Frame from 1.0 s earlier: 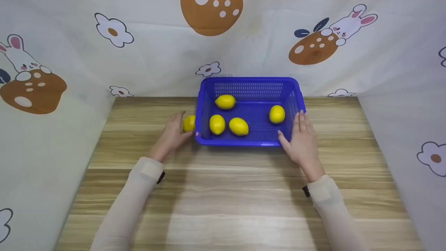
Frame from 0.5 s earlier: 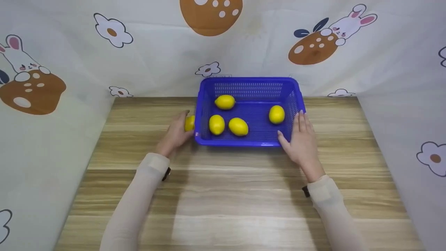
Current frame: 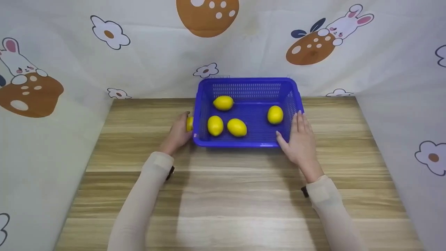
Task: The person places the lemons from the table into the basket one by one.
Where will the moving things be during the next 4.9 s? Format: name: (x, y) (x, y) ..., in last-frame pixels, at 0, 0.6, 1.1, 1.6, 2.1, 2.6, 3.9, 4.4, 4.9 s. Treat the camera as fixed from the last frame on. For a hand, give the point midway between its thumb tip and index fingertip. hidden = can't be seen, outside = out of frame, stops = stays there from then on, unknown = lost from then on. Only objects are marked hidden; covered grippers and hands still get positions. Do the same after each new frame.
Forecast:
yellow lemon: (190, 123) (191, 124) (191, 124) (189, 123) (186, 123) (181, 124) (176, 117) (176, 114) (177, 114)
left hand: (190, 122) (190, 123) (192, 124) (189, 125) (186, 125) (180, 125) (177, 119) (178, 116) (179, 116)

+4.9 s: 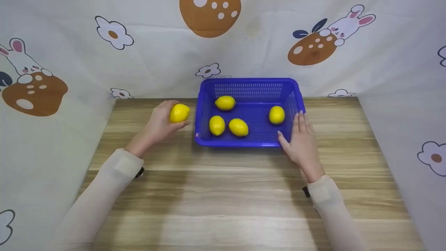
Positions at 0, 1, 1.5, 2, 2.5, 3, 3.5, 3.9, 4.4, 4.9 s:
yellow lemon: (179, 113) (190, 104) (198, 97) (208, 91) (214, 86) (225, 86) (238, 84) (243, 84) (243, 83) (246, 116)
left hand: (181, 116) (193, 107) (201, 100) (210, 95) (215, 89) (228, 89) (240, 89) (244, 88) (245, 86) (243, 85)

